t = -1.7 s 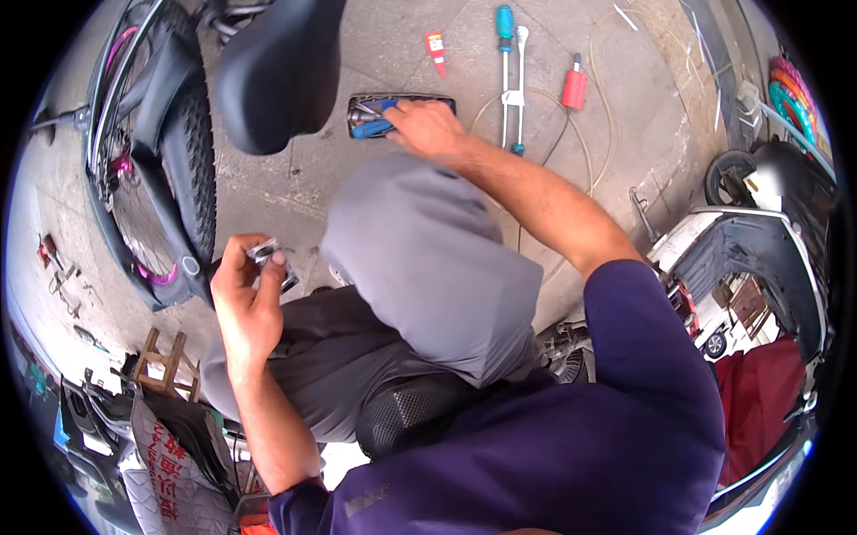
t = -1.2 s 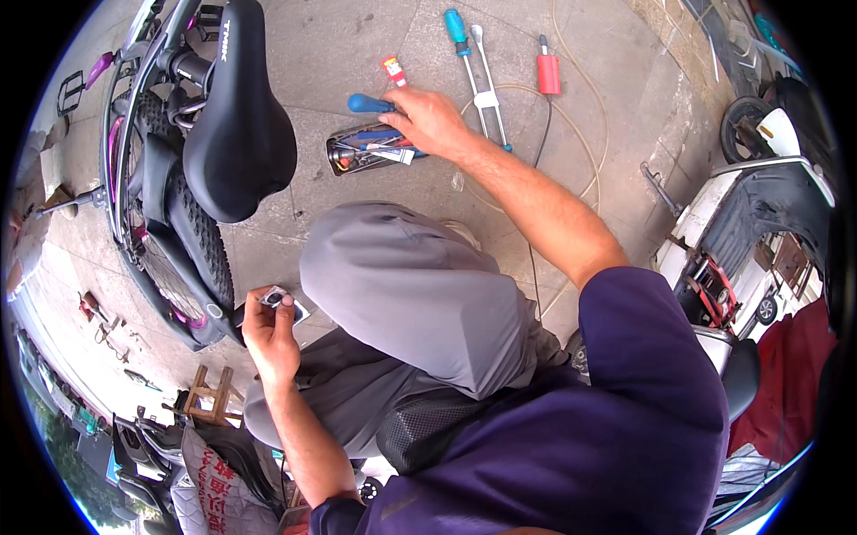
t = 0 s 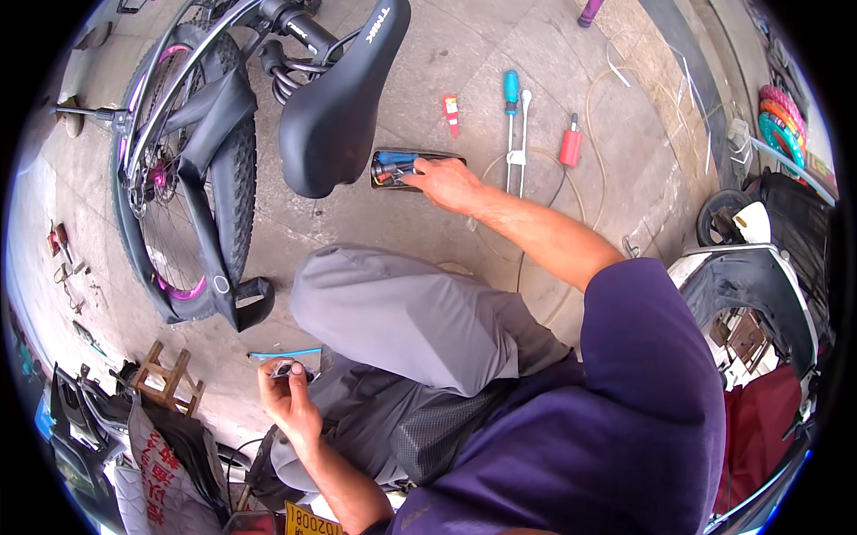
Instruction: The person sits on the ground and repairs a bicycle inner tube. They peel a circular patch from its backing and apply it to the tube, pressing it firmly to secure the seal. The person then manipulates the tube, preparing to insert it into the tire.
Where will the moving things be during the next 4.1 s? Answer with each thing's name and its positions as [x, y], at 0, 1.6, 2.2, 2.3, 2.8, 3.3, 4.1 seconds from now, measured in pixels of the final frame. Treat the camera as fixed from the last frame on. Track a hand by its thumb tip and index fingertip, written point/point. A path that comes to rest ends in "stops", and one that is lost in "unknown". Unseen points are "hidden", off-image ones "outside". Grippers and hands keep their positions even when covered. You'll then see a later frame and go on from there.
black tire patch on clear film: [283, 370] [309, 379] [273, 384] [266, 383] [264, 378] [272, 370] [274, 307]
left hand: [294, 364]/[290, 365] [327, 393]/[311, 384] [292, 381]/[284, 375] [288, 379]/[282, 374] [287, 374]/[278, 370] [299, 366]/[289, 364] [291, 314]/[284, 307]
right hand: [431, 187]/[416, 181] [429, 156]/[432, 147] [420, 152]/[420, 144] [422, 150]/[421, 145] [423, 174]/[415, 161] [416, 172]/[410, 161] [475, 123]/[477, 117]

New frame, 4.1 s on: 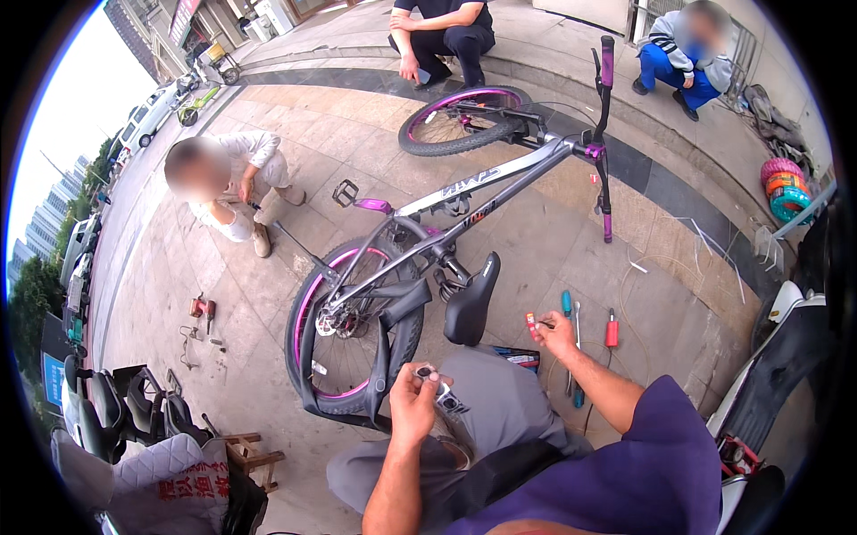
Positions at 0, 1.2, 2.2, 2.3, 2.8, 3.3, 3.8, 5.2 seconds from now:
black tire patch on clear film: [424, 372] [452, 361] [432, 358] [432, 356] [439, 375] [429, 388] [426, 401] [440, 383]
small dark cutting tool: [542, 324] [485, 346] [448, 361] [449, 358] [487, 376] [494, 372] [481, 377] [449, 391]
left hand: [431, 377]/[429, 373] [457, 368]/[452, 364] [433, 358]/[428, 351] [433, 359]/[429, 353] [464, 380]/[458, 365] [445, 384]/[446, 377] [443, 394]/[432, 391] [431, 383]/[430, 380]
right hand: [533, 325]/[535, 322] [493, 345]/[493, 345] [455, 368]/[460, 369] [457, 367]/[460, 369] [480, 379]/[477, 369] [487, 378]/[485, 368] [473, 380]/[469, 373] [446, 381]/[450, 381]

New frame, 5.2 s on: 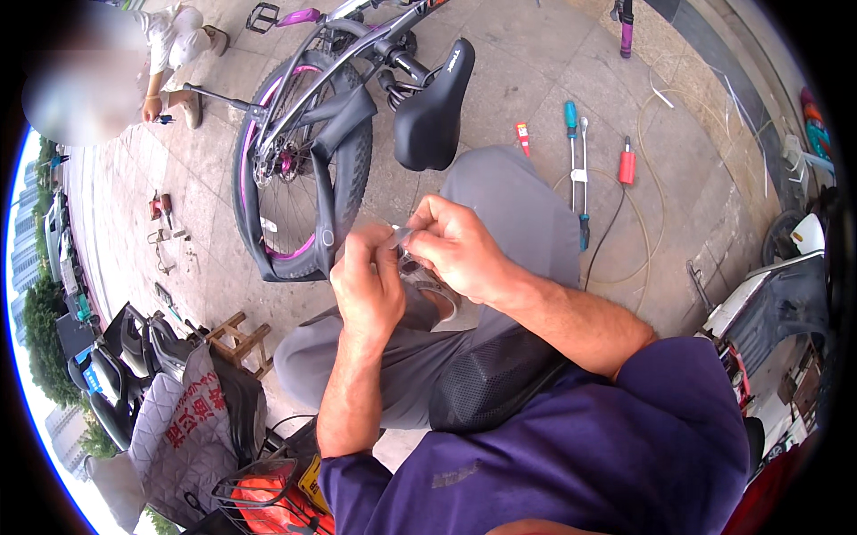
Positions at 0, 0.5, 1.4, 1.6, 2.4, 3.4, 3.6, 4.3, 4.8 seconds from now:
black tire patch on clear film: [398, 237] [367, 241] [437, 247] [434, 249] [424, 256] [415, 277] [404, 306] [397, 307] [426, 282]
small dark cutting tool: [411, 249] [452, 207] [466, 224] [457, 237] [509, 178] hidden hidden hidden hidden
left hand: [385, 237]/[382, 234] [385, 239]/[376, 234] [437, 252]/[429, 244] [439, 271]/[431, 258] [442, 255]/[437, 238] [434, 274]/[434, 265] [420, 303]/[418, 287] [417, 299]/[397, 281] [447, 292]/[403, 238]
right hand: [405, 234]/[412, 233] [421, 230]/[417, 200] [448, 239]/[463, 237] [448, 242]/[456, 245] [515, 185]/[522, 182] [500, 190]/[503, 187] [490, 184]/[495, 180] [505, 191]/[490, 185] [429, 275]/[431, 271]

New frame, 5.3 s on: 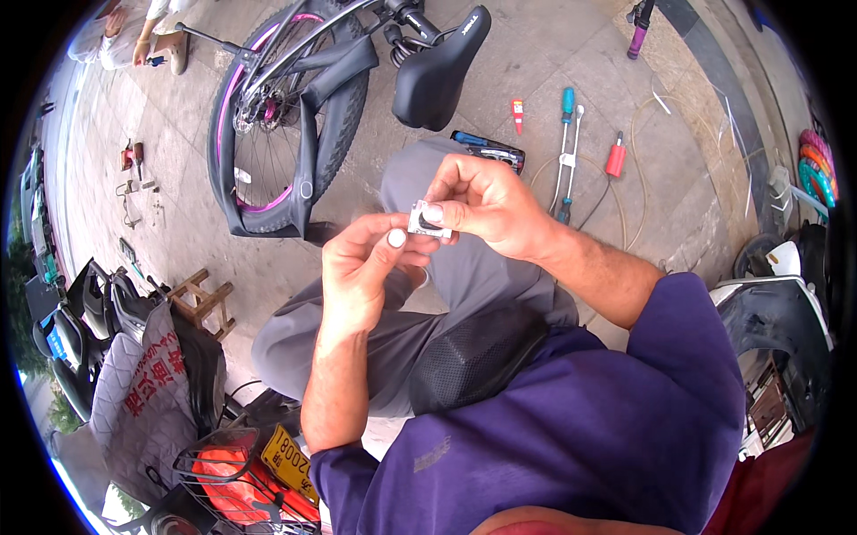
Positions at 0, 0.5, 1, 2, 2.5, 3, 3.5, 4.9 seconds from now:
black tire patch on clear film: [430, 219] [425, 219] [414, 223] [420, 225] [413, 234] [385, 227] hidden [386, 230]
silver foil patch backing: hidden hidden hidden hidden hidden [436, 209] [397, 257] hidden
left hand: [398, 233]/[410, 221] [410, 236]/[406, 223] [411, 237]/[399, 234] [398, 235]/[404, 229] [400, 239]/[395, 233] [379, 238]/[379, 240] [363, 293]/[390, 297] [359, 243]/[370, 252]
right hand: [433, 210]/[433, 207] [430, 213]/[436, 205] [432, 237]/[426, 225] [438, 233]/[435, 224] [429, 240]/[426, 222] [458, 204]/[453, 208] [414, 246]/[411, 252] [435, 170]/[417, 128]

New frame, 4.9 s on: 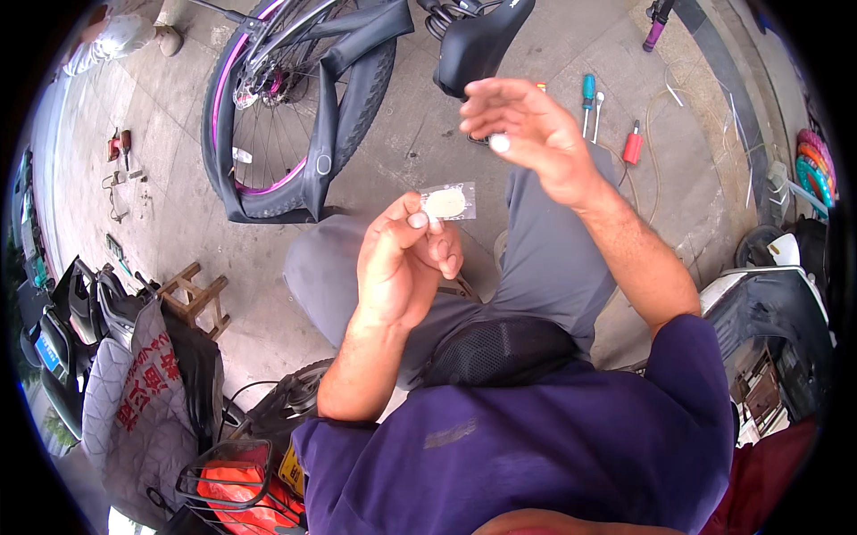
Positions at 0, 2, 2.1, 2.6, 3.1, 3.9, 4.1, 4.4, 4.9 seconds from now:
black tire patch on clear film: [447, 202] [262, 120] [246, 100] outside outside outside outside outside outside
black rubber inner tube: [325, 131] [329, 194] [350, 180] [467, 154] [487, 139] [517, 149] [507, 140] [492, 139] [501, 141]
left hand: [414, 218]/[425, 228] [313, 239]/[326, 221] [348, 247]/[357, 225] [489, 244]/[459, 187] [495, 287]/[488, 209] [496, 255]/[499, 180] [481, 237]/[479, 166] [479, 229]/[482, 171] [501, 258]/[501, 202]
right hand: [503, 137]/[479, 91] [268, 106]/[261, 103] [261, 79]/[249, 76] outside outside outside outside outside outside

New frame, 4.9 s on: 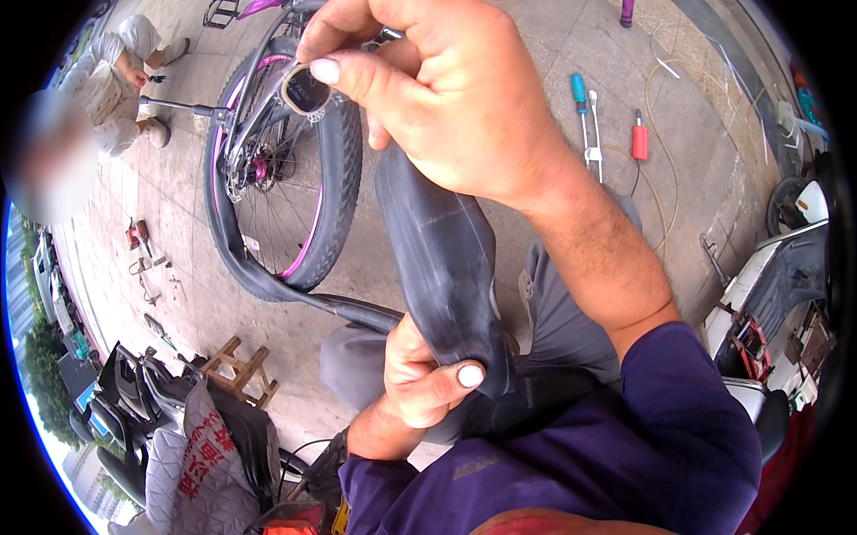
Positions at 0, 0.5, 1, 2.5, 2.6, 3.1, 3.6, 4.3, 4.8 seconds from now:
black tire patch on clear film: [307, 90] [327, 107] [436, 99] [419, 139] [408, 143] [403, 150] [410, 139] [407, 140] [404, 135]
black rubber inner tube: [445, 267] [438, 250] [451, 262] [468, 259] [464, 260] [456, 259] stops
left hand: [479, 371]/[477, 303] [475, 355]/[463, 279] [478, 358]/[454, 253] [473, 350]/[458, 248] [468, 348]/[460, 243] [442, 329]/[461, 254] [447, 338]/[465, 261] [452, 353]/[473, 264] [449, 345]/[477, 257]
right hand: [331, 53]/[325, 43] [342, 77]/[341, 75] [443, 41]/[425, 28] [445, 130]/[447, 92] [441, 130]/[445, 93] [435, 141]/[447, 102] [442, 131]/[453, 95] [440, 130]/[453, 92] [438, 127]/[451, 84]

